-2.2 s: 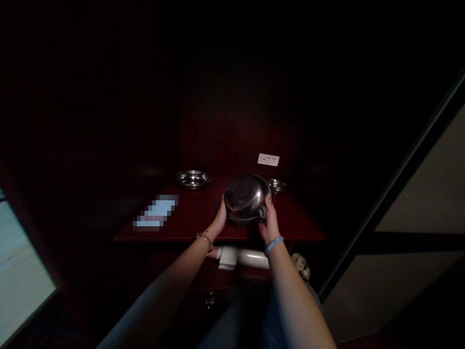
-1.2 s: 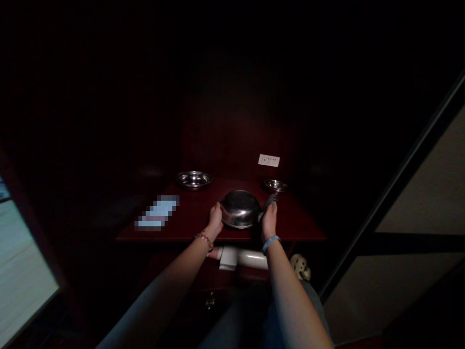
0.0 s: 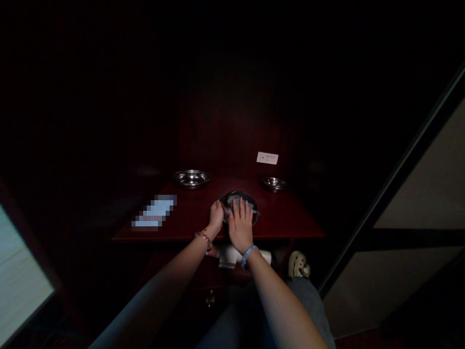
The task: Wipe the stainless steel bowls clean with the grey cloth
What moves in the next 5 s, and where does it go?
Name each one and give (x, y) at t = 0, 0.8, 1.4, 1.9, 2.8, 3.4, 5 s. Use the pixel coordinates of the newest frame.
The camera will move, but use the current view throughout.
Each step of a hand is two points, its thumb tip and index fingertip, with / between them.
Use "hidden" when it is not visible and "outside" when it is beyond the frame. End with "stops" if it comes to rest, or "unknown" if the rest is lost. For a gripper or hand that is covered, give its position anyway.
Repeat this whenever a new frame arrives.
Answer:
grey cloth: (240, 204) (232, 204) (250, 202) (258, 203) (231, 203) (251, 200) (262, 211)
right hand: (232, 217)/(234, 201) (226, 219)/(224, 204) (243, 209)/(244, 199) (253, 208)/(260, 202) (223, 220)/(221, 204) (243, 206)/(243, 195) (268, 204)/(261, 206)

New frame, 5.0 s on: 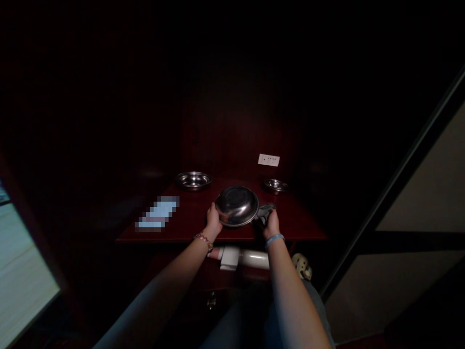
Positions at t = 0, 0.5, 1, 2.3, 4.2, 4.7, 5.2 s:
large stainless steel bowl: (237, 206) (237, 206) (238, 206) (239, 206) (246, 205) (245, 205) (247, 199)
grey cloth: (264, 212) (265, 213) (268, 203) (261, 206) (264, 208) (265, 209) hidden
right hand: (271, 206)/(264, 208) (264, 208)/(262, 206) (272, 207)/(268, 205) (260, 201)/(254, 200) (267, 201)/(261, 203) (265, 200)/(260, 202) unknown

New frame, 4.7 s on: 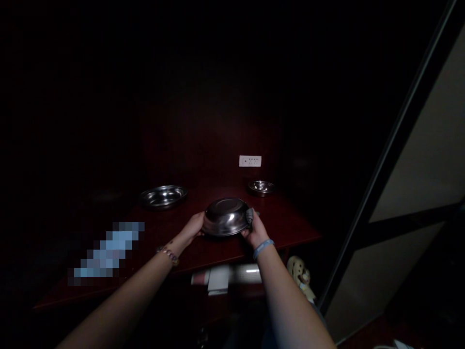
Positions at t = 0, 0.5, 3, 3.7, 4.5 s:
left hand: (210, 212)/(211, 219) (211, 205)/(216, 204) (209, 213)/(220, 210) (202, 218)/(209, 210) (198, 220)/(206, 216)

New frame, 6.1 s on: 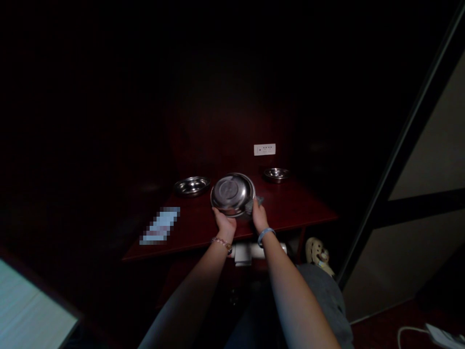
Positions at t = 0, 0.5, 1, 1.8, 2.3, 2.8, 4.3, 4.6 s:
large stainless steel bowl: (233, 195) (232, 195) (232, 195) (232, 194) (235, 196) (238, 197) (247, 199) (246, 199)
grey cloth: (253, 206) (254, 209) (252, 211) (249, 215) (255, 210) (262, 207) (276, 201) (266, 200)
left hand: (213, 206)/(221, 194) (213, 206)/(222, 194) (213, 206)/(222, 194) (213, 206)/(222, 194) (215, 205)/(224, 195) (217, 204)/(224, 195) (221, 200)/(228, 197) unknown
right hand: (255, 197)/(249, 204) (259, 199)/(257, 200) unknown

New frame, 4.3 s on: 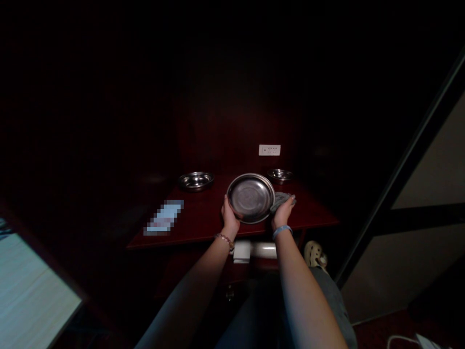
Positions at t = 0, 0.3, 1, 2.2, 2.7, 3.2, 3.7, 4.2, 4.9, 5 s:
large stainless steel bowl: (251, 198) (250, 197) (247, 196) (261, 193) (252, 198) (254, 198) (250, 199) (249, 204) stops
grey cloth: (280, 202) (271, 201) (266, 206) (273, 207) (270, 209) (272, 208) (269, 209) (273, 196) (262, 193) (263, 193)
right hand: (294, 198)/(287, 194) (282, 192)/(265, 187) (275, 195)/(261, 205) (287, 201)/(273, 199) (278, 199)/(266, 203) (280, 200)/(270, 201) (279, 202)/(268, 203) (284, 195)/(282, 191) (267, 195)/(263, 194) (264, 196)/(265, 191)

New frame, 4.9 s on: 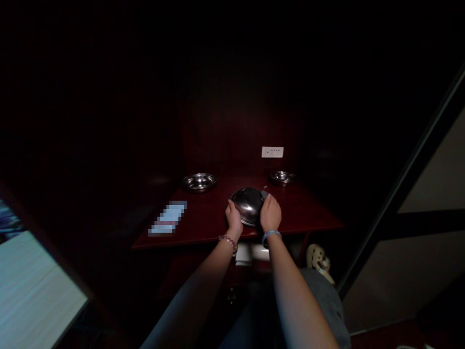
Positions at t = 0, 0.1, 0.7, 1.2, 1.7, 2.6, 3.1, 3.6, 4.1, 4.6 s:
large stainless steel bowl: (248, 207) (249, 206) (249, 205) (251, 206) (248, 198) (242, 182) (256, 204) stops
grey cloth: (264, 195) (265, 195) (262, 190) (240, 196) (262, 202) (255, 211) (258, 223) (258, 223) (258, 223) hidden
right hand: (269, 197)/(266, 196) (266, 198)/(267, 193) (261, 196)/(264, 186) (240, 206)/(234, 198) (276, 196)/(271, 194) (258, 209)/(257, 203) (274, 203)/(273, 201) (273, 210)/(277, 204) unknown

